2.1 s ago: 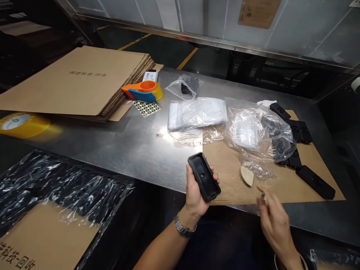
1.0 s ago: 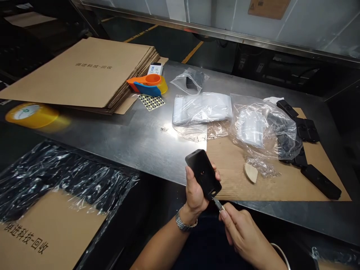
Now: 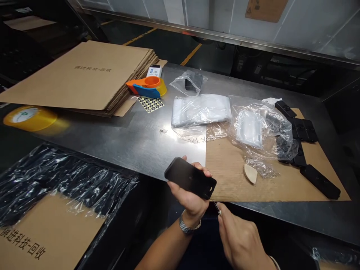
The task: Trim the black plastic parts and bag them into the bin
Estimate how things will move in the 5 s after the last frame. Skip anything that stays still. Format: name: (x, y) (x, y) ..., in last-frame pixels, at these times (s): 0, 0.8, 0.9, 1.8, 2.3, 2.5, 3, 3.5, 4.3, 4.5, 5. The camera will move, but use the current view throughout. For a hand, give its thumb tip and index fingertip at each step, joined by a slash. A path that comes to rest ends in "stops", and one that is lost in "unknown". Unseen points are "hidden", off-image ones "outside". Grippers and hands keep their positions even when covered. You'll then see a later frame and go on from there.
black plastic housing: (190, 178) (187, 184) (187, 184) (199, 176) (200, 179) (201, 178) (205, 177) (207, 178) (221, 184) (222, 187) (224, 208)
utility knife: (219, 212) (215, 209) (215, 209) (227, 202) (228, 203) (228, 201) (230, 202) (227, 202) (224, 201) (225, 198) (241, 181)
left hand: (170, 176)/(188, 160) (167, 190)/(182, 165) (167, 190)/(182, 165) (183, 162)/(202, 156) (184, 167)/(210, 171) (186, 164)/(210, 170) (193, 161)/(214, 167) (194, 167)/(217, 173) (215, 169)/(230, 182) (217, 172)/(229, 186) (222, 182)/(235, 198)
right hand: (223, 220)/(216, 205) (229, 223)/(218, 201) (228, 222)/(218, 200) (231, 208)/(225, 192) (231, 208)/(225, 194) (232, 207)/(226, 192) (232, 205)/(237, 214) (229, 202)/(231, 215) (216, 207)/(227, 211) (218, 203)/(229, 208) (231, 183)/(229, 187)

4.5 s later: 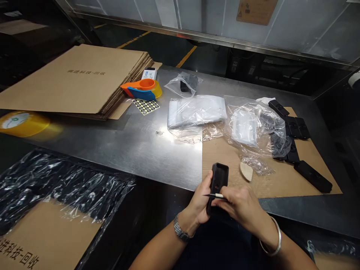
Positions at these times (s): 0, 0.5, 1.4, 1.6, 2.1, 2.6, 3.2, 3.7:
black plastic housing: (218, 185) (220, 205) (220, 196) (217, 195) (211, 187) (219, 193) (221, 177) (209, 183)
utility knife: (220, 196) (236, 178) (237, 176) (232, 181) (242, 202) (251, 186) (242, 203) (232, 213)
left hand: (213, 171)/(225, 184) (218, 180)/(231, 196) (215, 178)/(227, 188) (212, 176)/(224, 181) (205, 169)/(221, 181) (220, 181)/(227, 179) (218, 184)/(198, 158) (210, 180)/(194, 161)
right hand: (214, 200)/(225, 205) (226, 181)/(224, 185) (227, 176)/(226, 180) (222, 185)/(222, 180) (227, 204)/(226, 181) (239, 176)/(237, 169) (239, 180)/(238, 173) (230, 186)/(226, 197)

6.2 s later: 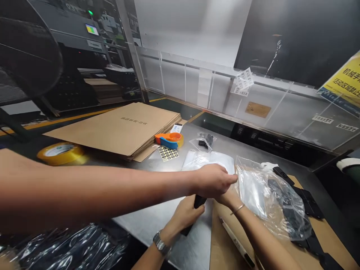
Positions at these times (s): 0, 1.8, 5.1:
black plastic housing: (196, 208) (226, 263) (201, 180)
large crumpled clear bag of small bags: (267, 199) (253, 141) hidden
left hand: (203, 204)/(205, 198) (230, 228)/(227, 211) (206, 167)/(206, 167)
right hand: (215, 175)/(211, 172) (271, 127)/(267, 127) unknown

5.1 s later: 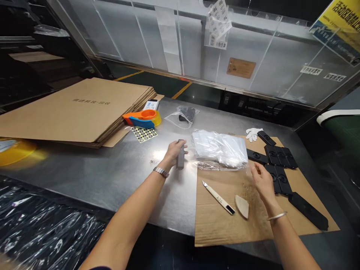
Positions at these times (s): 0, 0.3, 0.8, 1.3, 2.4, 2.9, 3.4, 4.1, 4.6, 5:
black plastic housing: (181, 154) (179, 214) (192, 244) (193, 250) (192, 241) (193, 241) (192, 241) (195, 240) (200, 226) (205, 213)
utility knife: (218, 198) (215, 196) (219, 198) (222, 229) (209, 239) (205, 238) (210, 228) (204, 234) (242, 206) (262, 210)
left hand: (184, 141)/(186, 142) (179, 179)/(192, 183) (192, 235)/(196, 202) (195, 239)/(200, 207) (193, 236)/(187, 211) (193, 238)/(188, 213) (193, 242)/(189, 215) (197, 242)/(192, 215) (189, 208)/(195, 206) (193, 206)/(200, 199)

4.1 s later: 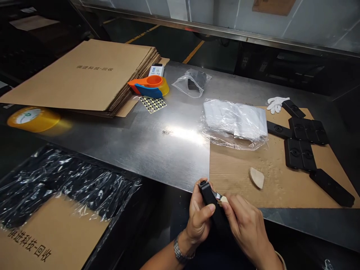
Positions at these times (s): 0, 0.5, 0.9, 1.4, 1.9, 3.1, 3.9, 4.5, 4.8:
black plastic housing: (213, 203) (216, 191) (220, 180) (229, 181) (242, 179) (242, 179) (242, 179) (242, 179) (246, 188)
utility knife: (224, 200) (261, 177) (283, 183) (289, 188) stops
small clear plastic bag: hidden hidden hidden hidden hidden (247, 130) (247, 137) (239, 150) (220, 164)
left hand: (214, 204)/(208, 182) (204, 175)/(210, 173) (208, 174)/(214, 168) (218, 180)/(223, 179) (244, 183)/(250, 189) (241, 134)/(243, 128) (244, 129)/(241, 133) (226, 151)/(230, 147) (219, 171)/(223, 168)
right hand: (226, 202)/(223, 206) (262, 182)/(261, 174) (274, 179)/(277, 171) (243, 175)/(239, 170) (246, 139)/(242, 139) (249, 123)/(248, 124) (255, 132)/(249, 135) (248, 164)/(246, 159) (253, 197)/(248, 195)

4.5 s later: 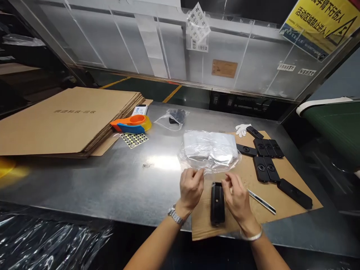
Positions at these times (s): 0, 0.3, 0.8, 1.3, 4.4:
black plastic housing: (218, 203) (225, 209) (219, 217) (217, 212) hidden
small clear plastic bag: (213, 173) (200, 190) (203, 192) (211, 200) hidden
left hand: (202, 175)/(206, 171) (199, 197)/(203, 193) (204, 205)/(210, 199) (212, 221)/(218, 213) (221, 187)/(218, 174)
right hand: (221, 185)/(220, 180) (233, 217)/(230, 217) (227, 221)/(226, 227) (226, 217)/(224, 207) (301, 152)/(299, 145)

